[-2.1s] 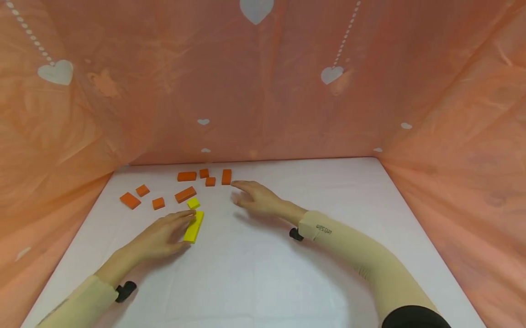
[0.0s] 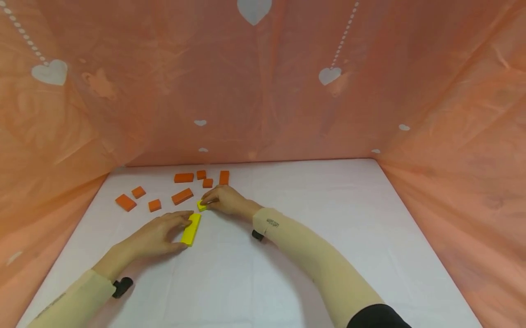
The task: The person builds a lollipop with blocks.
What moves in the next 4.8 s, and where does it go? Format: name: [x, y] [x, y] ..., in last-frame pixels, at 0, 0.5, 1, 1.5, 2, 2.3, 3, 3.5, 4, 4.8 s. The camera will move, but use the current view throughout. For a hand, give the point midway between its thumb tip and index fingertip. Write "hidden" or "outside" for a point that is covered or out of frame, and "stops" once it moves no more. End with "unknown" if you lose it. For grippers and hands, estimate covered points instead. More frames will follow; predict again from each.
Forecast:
long yellow block: [192, 229] [197, 227] [228, 218] [259, 223] [269, 229] stops
small yellow square block: [201, 205] [221, 197] [246, 185] [272, 187] [279, 200] [277, 204] [268, 208] stops
left hand: [187, 235] [194, 231] [227, 223] [257, 228] [266, 235] stops
right hand: [199, 206] [219, 199] [244, 187] [271, 190] [279, 202] [277, 205] [267, 209] [265, 210] [265, 211] [266, 215]

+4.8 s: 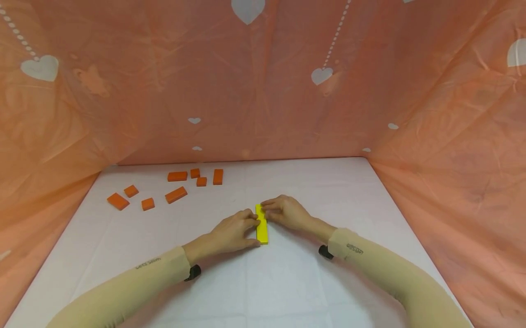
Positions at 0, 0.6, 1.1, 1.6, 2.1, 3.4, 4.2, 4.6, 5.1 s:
orange rectangular block: [176, 195] [176, 195] [176, 195] [176, 195] [176, 195] [181, 192] [221, 189] [239, 191] [255, 196]
left hand: [257, 235] [257, 235] [254, 228] [226, 197] [190, 189] [173, 194] [214, 192] [233, 194] [249, 198]

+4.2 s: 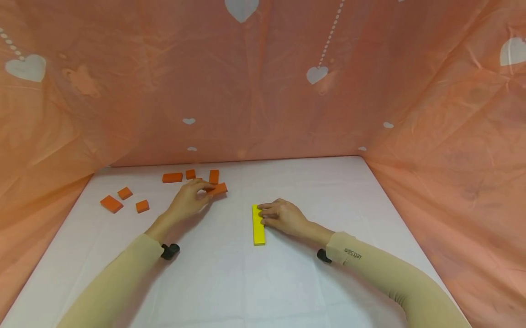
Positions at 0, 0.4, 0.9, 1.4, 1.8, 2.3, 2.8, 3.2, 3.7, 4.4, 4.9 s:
orange rectangular block: [217, 190] [235, 192] [252, 196] [258, 200] stops
left hand: [210, 193] [229, 195] [245, 198] [251, 202] [251, 203] [251, 203] [249, 201] [229, 187] [201, 179] [194, 182] [193, 182]

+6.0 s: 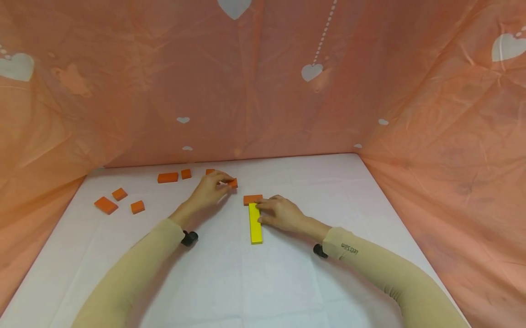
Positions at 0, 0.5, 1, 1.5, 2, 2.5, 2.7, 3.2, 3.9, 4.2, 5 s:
small orange square block: [233, 183] [245, 188] stops
left hand: [229, 184] [242, 189] [245, 191] [244, 191] [245, 192] [245, 192] [243, 188] [212, 174] [186, 171] [184, 173] [188, 170]

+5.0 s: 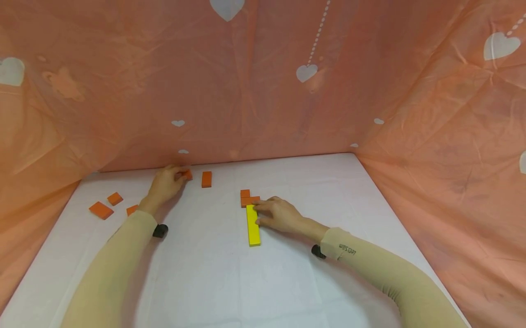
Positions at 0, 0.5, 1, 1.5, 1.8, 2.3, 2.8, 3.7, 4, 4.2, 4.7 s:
small orange square block: [187, 174] [212, 173] [242, 180] [253, 187] [254, 189] stops
left hand: [184, 174] [209, 174] [239, 183] [252, 187] [252, 190] [252, 192] [253, 193] [246, 184] [227, 173] [213, 170] [202, 177]

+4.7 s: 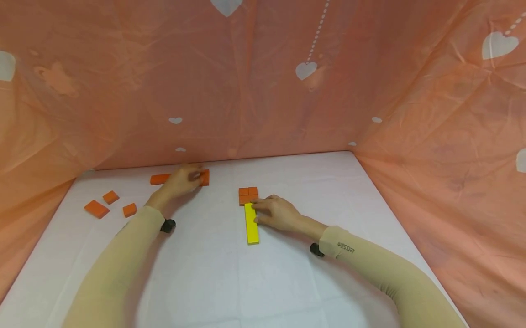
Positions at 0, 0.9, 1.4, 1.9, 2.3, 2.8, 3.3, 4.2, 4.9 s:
orange rectangular block: [204, 178] [206, 179] [215, 183] [226, 190] [231, 193] [234, 191] stops
left hand: [200, 175] [204, 180] [213, 185] [224, 192] [228, 194] [231, 193] [232, 192] [229, 188] [184, 173]

